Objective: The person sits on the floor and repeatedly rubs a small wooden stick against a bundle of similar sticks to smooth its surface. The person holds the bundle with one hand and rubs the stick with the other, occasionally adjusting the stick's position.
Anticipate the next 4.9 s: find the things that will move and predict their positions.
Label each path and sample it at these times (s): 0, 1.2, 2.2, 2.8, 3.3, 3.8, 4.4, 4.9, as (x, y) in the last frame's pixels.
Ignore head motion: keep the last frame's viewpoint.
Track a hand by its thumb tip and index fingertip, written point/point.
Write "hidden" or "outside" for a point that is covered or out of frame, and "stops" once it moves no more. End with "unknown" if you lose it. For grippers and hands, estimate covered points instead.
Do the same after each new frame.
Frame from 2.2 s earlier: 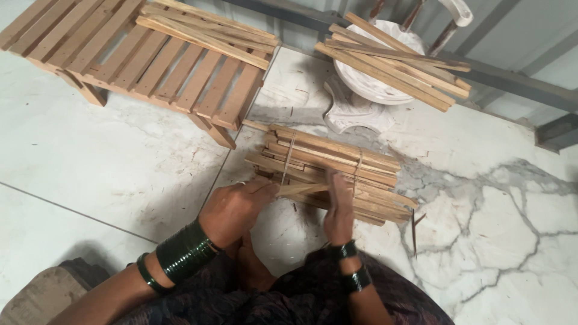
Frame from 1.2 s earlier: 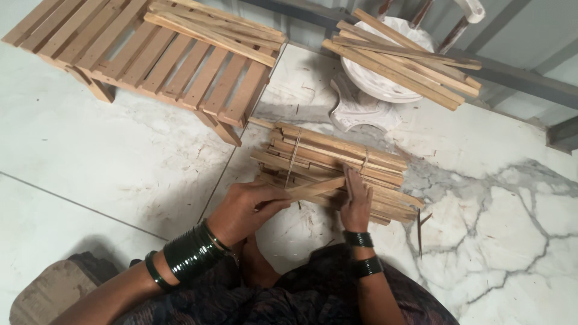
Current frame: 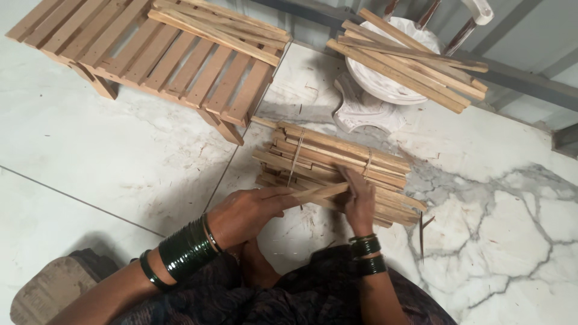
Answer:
flat wooden stick: (312, 193) (305, 191) (302, 190) (300, 191) (303, 190) (303, 191) (301, 191) (296, 194)
brown sandpaper piece: (349, 181) (344, 182) (310, 185) (312, 185) (330, 183) (341, 183) (330, 182) (328, 181)
left hand: (276, 213)/(299, 199) (282, 205)/(280, 189) (272, 195)/(272, 187) (274, 196)/(275, 191) (273, 197)/(277, 189) (275, 199)/(278, 190) (270, 197)/(280, 187) (272, 197)/(278, 183)
right hand: (354, 188)/(344, 166) (352, 197)/(345, 167) (324, 206)/(314, 182) (321, 204)/(317, 178) (329, 204)/(329, 177) (349, 200)/(339, 170) (344, 199)/(331, 172) (336, 197)/(322, 175)

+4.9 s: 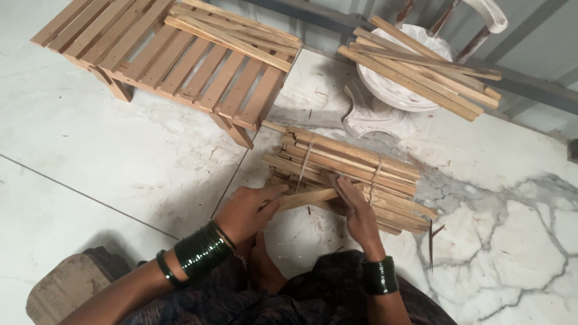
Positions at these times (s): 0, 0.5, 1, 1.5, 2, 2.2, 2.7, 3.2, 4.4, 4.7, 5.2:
flat wooden stick: (305, 198) (310, 196) (305, 199) (303, 202) (282, 186) (282, 186) (270, 172) (269, 177) (256, 34) (244, 29) (247, 40)
brown sandpaper piece: (337, 186) (354, 185) (342, 186) (346, 200) (332, 217) (330, 219) (352, 220) (343, 241) (308, 92) (304, 79) (319, 91)
left hand: (282, 201)/(288, 186) (280, 195)/(289, 196) (278, 199)/(286, 200) (270, 206)/(279, 199) (284, 193)/(286, 177) (291, 204)/(297, 186) (285, 182)/(288, 169) (271, 179)/(277, 166) (270, 213)/(278, 193) (262, 218)/(273, 210) (266, 222)/(279, 217)
right hand: (345, 202)/(331, 179) (356, 200)/(350, 170) (343, 195)/(336, 173) (343, 202)/(344, 186) (319, 217)/(321, 202) (318, 217)/(316, 203) (358, 205)/(349, 195) (351, 215)/(341, 226) (323, 62)/(312, 70) (314, 47)/(303, 58) (325, 51)/(314, 72)

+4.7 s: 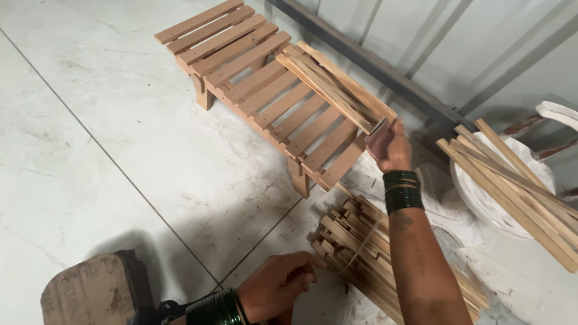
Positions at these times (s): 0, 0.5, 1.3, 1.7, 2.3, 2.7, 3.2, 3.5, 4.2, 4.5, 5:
brown sandpaper piece: (378, 140) (389, 156) (467, 324) outside (462, 312) (424, 287) outside outside outside outside (424, 285)
thin wooden stick: hidden hidden hidden (406, 276) (406, 276) (406, 276) (401, 271) (421, 283) outside outside (415, 241)
left hand: (309, 273)/(320, 267) (312, 279)/(324, 277) outside/(311, 320) outside (271, 237)/(281, 228) (279, 250)/(282, 242) (274, 270)/(272, 257) (279, 270)/(280, 258) (269, 285)/(271, 263) (280, 266)/(279, 255) (281, 251)/(282, 243)
right hand: (402, 116)/(385, 120) (411, 122)/(390, 136) outside/(483, 320) (486, 322)/(489, 321) (471, 312)/(483, 287) (441, 281)/(445, 266) (467, 311)/(465, 312) outside/(486, 323) outside outside (430, 290)/(427, 278)

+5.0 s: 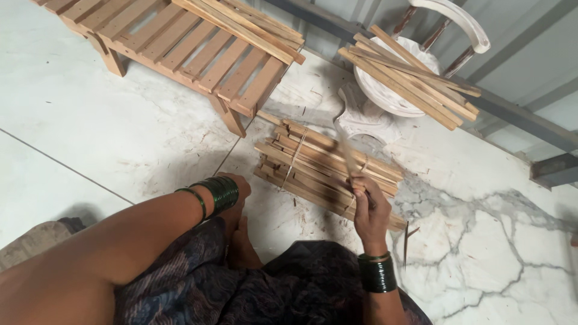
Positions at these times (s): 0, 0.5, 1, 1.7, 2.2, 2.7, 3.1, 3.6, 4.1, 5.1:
brown sandpaper piece: (358, 190) (321, 194) (339, 219) (357, 238) (339, 202) (348, 177) (318, 173) (308, 167) (306, 173) (294, 177)
thin wooden stick: (348, 158) (340, 172) (338, 198) (344, 215) (332, 189) (319, 173) (314, 176) (305, 176) stops
left hand: (238, 205)/(238, 198) (307, 181)/(319, 160) (338, 224)/(360, 198) (353, 231)/(344, 214) (333, 191)/(334, 175) (315, 178)/(316, 170) (317, 187)/(313, 183) (308, 179)/(312, 169) (303, 184)/(305, 162) (279, 190)/(291, 169)
right hand: (363, 192)/(359, 184) (325, 200)/(325, 190) (331, 217)/(334, 200) (343, 220)/(342, 209) (339, 199)/(340, 183) (359, 181)/(370, 165) (314, 184)/(322, 158) (314, 195)/(319, 166) (311, 191)/(311, 167) (305, 200)/(304, 181)

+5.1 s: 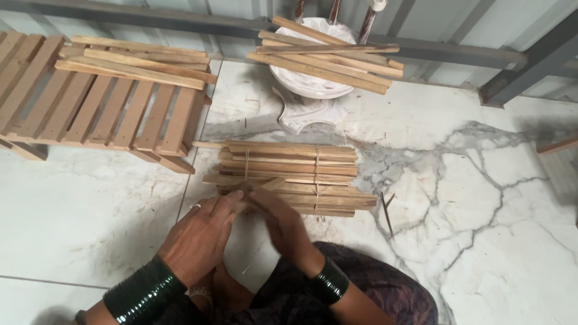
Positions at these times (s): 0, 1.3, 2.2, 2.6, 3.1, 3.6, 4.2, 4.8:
brown sandpaper piece: (250, 194) (262, 182) (273, 189) (282, 184) (284, 186) (286, 188) (284, 185) (288, 182)
left hand: (231, 219)/(237, 192) (220, 221)/(241, 189) (237, 212)/(257, 182) (238, 213)/(256, 181) (244, 211)/(260, 180) (242, 209)/(261, 178) (237, 214)/(254, 174) (246, 213)/(259, 176)
right hand: (270, 212)/(260, 195) (279, 199)/(267, 178) (282, 203)/(273, 183) (287, 193)/(279, 176) (291, 193)/(278, 176) (291, 192)/(281, 174) (292, 194)/(284, 178) (293, 190)/(290, 172)

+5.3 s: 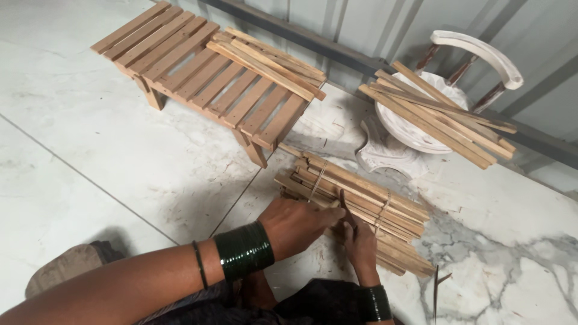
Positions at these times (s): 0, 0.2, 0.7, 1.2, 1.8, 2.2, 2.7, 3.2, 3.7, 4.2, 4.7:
thin wooden stick: (333, 207) (333, 213) (334, 209) (332, 205) (331, 204) (328, 203) (321, 196) (322, 197) (330, 204) (329, 206) (328, 210)
left hand: (324, 226)/(340, 211) (333, 234)/(341, 216) (318, 222)/(343, 189) (320, 215)/(343, 182) (316, 218)/(339, 183) (308, 215)/(329, 183) (317, 204)/(322, 173) (328, 209)/(321, 171) (334, 217)/(330, 173) (333, 217)/(311, 201) (330, 224)/(315, 210)
right hand: (347, 223)/(350, 213) (345, 225)/(347, 209) (345, 226)/(346, 208) (342, 225)/(342, 208) (343, 224)/(344, 206) (344, 226)/(343, 206) (344, 225)/(342, 206) (342, 221)/(339, 203) (343, 220)/(341, 207) (344, 219)/(342, 207) (341, 222)/(337, 205)

